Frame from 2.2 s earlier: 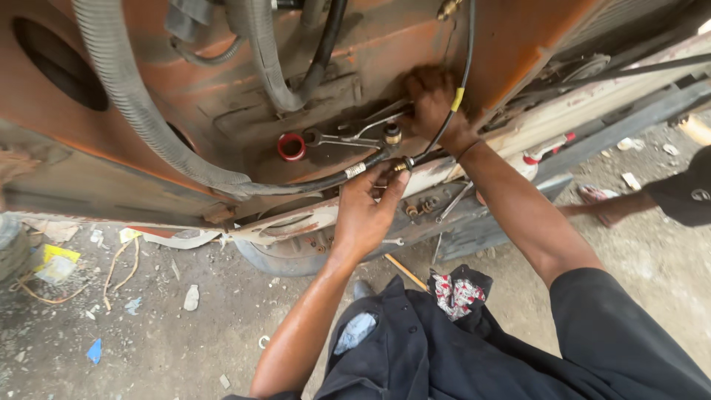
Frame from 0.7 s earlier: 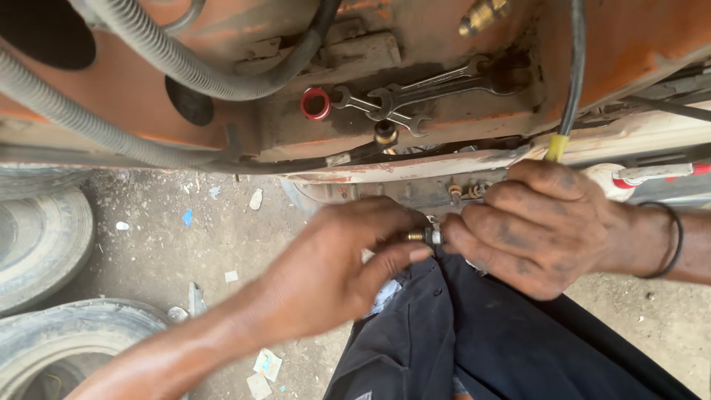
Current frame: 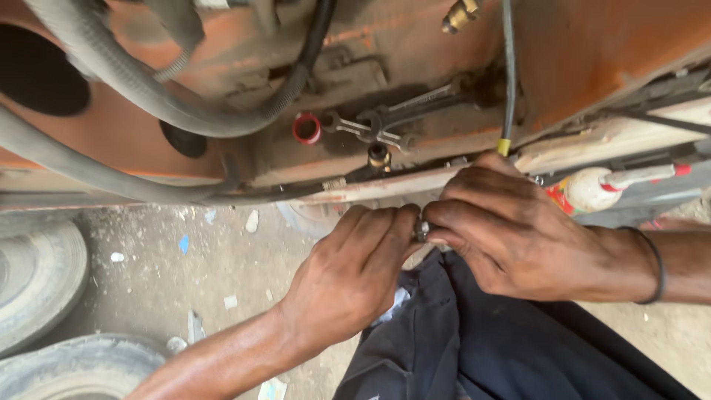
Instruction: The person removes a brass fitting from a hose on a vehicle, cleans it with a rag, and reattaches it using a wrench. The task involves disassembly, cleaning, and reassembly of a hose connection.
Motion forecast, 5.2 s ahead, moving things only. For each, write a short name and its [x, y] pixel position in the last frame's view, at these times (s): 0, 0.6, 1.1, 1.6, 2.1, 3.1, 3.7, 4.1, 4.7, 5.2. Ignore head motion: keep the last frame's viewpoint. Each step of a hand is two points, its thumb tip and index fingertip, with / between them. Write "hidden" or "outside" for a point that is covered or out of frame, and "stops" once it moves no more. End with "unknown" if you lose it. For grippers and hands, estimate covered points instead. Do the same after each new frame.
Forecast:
thin black hose with yellow band and brass tip: [503, 147] [543, 150] [528, 161] [495, 167] [549, 139] [498, 178] [525, 105] [513, 102] [502, 111] [530, 124]
left hand: [408, 250]/[411, 212] [412, 278]/[409, 249] [431, 293]/[429, 260] [396, 241]/[405, 196] [409, 250]/[409, 216] [413, 240]/[426, 196] [389, 227]/[386, 176] [389, 228]/[388, 187] [423, 242]/[409, 199] [401, 244]/[387, 228]
right hand: [439, 241]/[437, 222] [441, 262]/[448, 220] [453, 262]/[467, 247] [433, 225]/[448, 222] [462, 229]/[442, 199] [449, 222]/[444, 217] [437, 212]/[429, 180] [445, 218]/[441, 184] [449, 220]/[438, 201] [458, 225]/[455, 202]

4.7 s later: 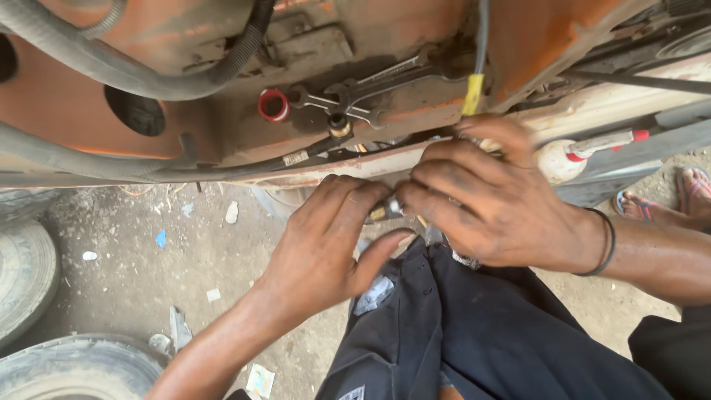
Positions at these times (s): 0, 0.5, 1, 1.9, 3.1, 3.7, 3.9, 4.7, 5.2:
thin black hose with yellow band and brass tip: [473, 94] [502, 106] [525, 68] [494, 82] [495, 86] [487, 82] [484, 86] [456, 91] [455, 85]
left hand: [399, 234]/[383, 190] [376, 237]/[361, 221] [389, 241]/[382, 191] [385, 210]/[375, 185] [386, 204]/[373, 182] [377, 209]/[378, 193] [373, 204]/[370, 191] [342, 199]/[323, 188] [347, 188]/[339, 173]
right hand: [425, 210]/[412, 190] [434, 214]/[428, 191] [443, 197]/[447, 174] [420, 201]/[418, 179] [412, 208]/[411, 177] [418, 197]/[404, 167] [417, 199]/[394, 171] [397, 172]/[360, 153] [407, 179]/[367, 152]

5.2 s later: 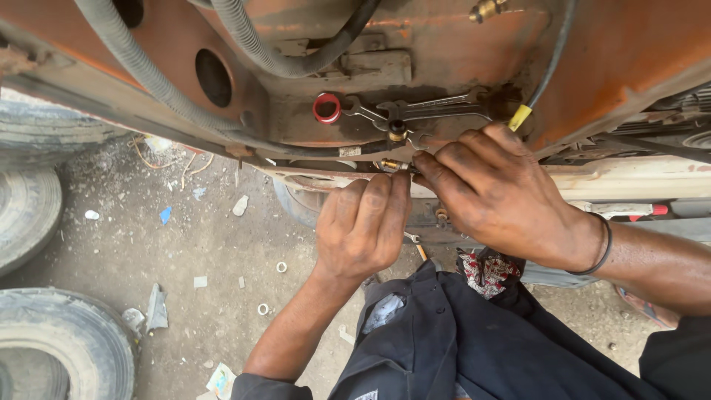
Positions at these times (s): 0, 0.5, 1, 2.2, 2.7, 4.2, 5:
thin black hose with yellow band and brass tip: [519, 117] [523, 118] [523, 115] [518, 130] [521, 123] [514, 122] [489, 124]
small brass fitting nut: hidden hidden hidden hidden hidden [382, 202] [397, 197]
left hand: [396, 185]/[397, 169] [402, 182]/[388, 173] [407, 187]/[389, 177] [375, 165]/[383, 169] [398, 209]/[397, 182] [416, 195]/[418, 173] [437, 178]/[440, 166]
right hand: [450, 190]/[424, 157] [443, 186]/[424, 161] [440, 187]/[423, 162] [442, 216]/[439, 197] [439, 205]/[440, 190] [430, 192]/[444, 185] [451, 172]/[453, 169]

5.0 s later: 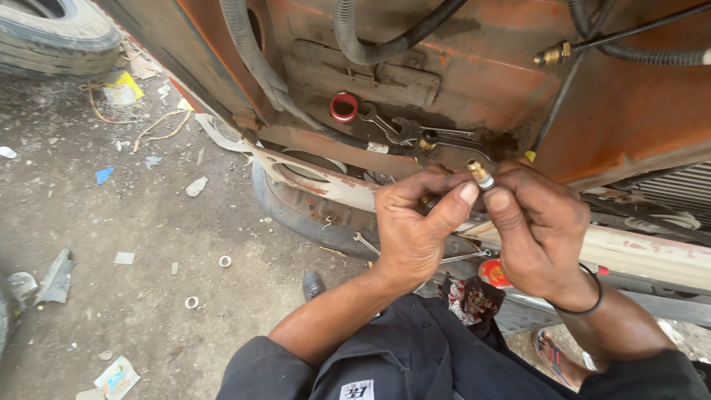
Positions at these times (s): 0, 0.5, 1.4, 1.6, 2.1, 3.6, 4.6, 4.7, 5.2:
thin black hose with yellow band and brass tip: [530, 156] [535, 154] [540, 150] [540, 148] [532, 146] [548, 158] [547, 159] [542, 167] [549, 162]
small brass fitting nut: [428, 202] [428, 199] [428, 194] [412, 199] [414, 193] hidden hidden hidden hidden
left hand: [472, 192]/[474, 183] [481, 187]/[484, 173] [483, 182]/[482, 164] [463, 184]/[460, 167] [459, 179]/[461, 167] [443, 197]/[445, 187] [433, 222]/[433, 209] [425, 224]/[422, 217] [420, 207]/[434, 187]
right hand: [489, 188]/[484, 188] [504, 182]/[492, 185] [514, 187]/[495, 187] [482, 182]/[485, 184] [481, 185]/[484, 188] [461, 222]/[473, 212] [457, 197]/[464, 191] [454, 202]/[461, 193] [449, 210]/[452, 191]

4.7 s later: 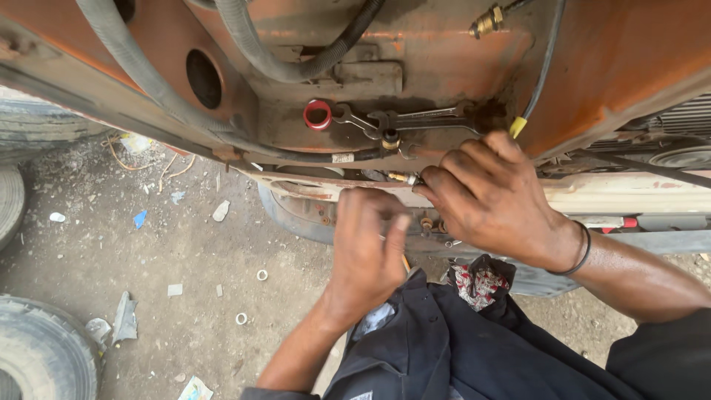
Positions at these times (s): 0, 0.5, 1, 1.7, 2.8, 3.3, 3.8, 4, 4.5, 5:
thin black hose with yellow band and brass tip: [517, 127] [518, 122] [523, 118] [536, 123] [525, 137] [515, 136] [499, 140] [500, 145] [529, 125] [513, 131]
small brass fitting nut: hidden hidden hidden [393, 217] [379, 222] hidden hidden hidden [382, 195] hidden
left hand: [401, 213]/[396, 207] [392, 197]/[398, 176] [409, 201]/[415, 179] [420, 210]/[420, 188] [410, 209]/[418, 190] [412, 214]/[411, 199] [415, 215]/[410, 209] [412, 221]/[410, 223] [421, 210]/[418, 190] [398, 210]/[404, 189]
right hand: [430, 183]/[434, 172] [426, 193]/[423, 173] [436, 201]/[435, 182] [438, 208]/[445, 194] [442, 214]/[445, 199] [446, 209]/[435, 197] [452, 210]/[435, 204] [452, 221]/[439, 214] [447, 206]/[450, 189] [431, 196]/[429, 179]

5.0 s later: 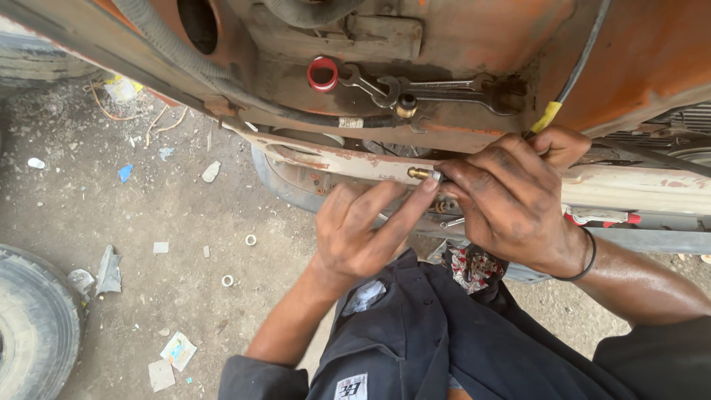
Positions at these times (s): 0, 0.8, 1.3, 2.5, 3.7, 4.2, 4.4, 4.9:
thin black hose with yellow band and brass tip: [547, 117] [537, 122] [547, 117] [547, 125] [592, 117] [631, 123] [628, 120] [591, 135]
left hand: [410, 196]/[421, 173] [425, 204]/[424, 193] [432, 193]/[436, 184] [436, 199]/[436, 185] [515, 198]/[537, 166] [662, 230]/[664, 215] [656, 238]/[639, 217] [579, 224]/[593, 215]
right hand: [445, 183]/[446, 164] [460, 192]/[451, 185] [464, 195]/[463, 188] [459, 204]/[456, 187] [544, 204]/[560, 193] [636, 292]/[669, 282] [627, 293]/[658, 298] [583, 277]/[592, 277]

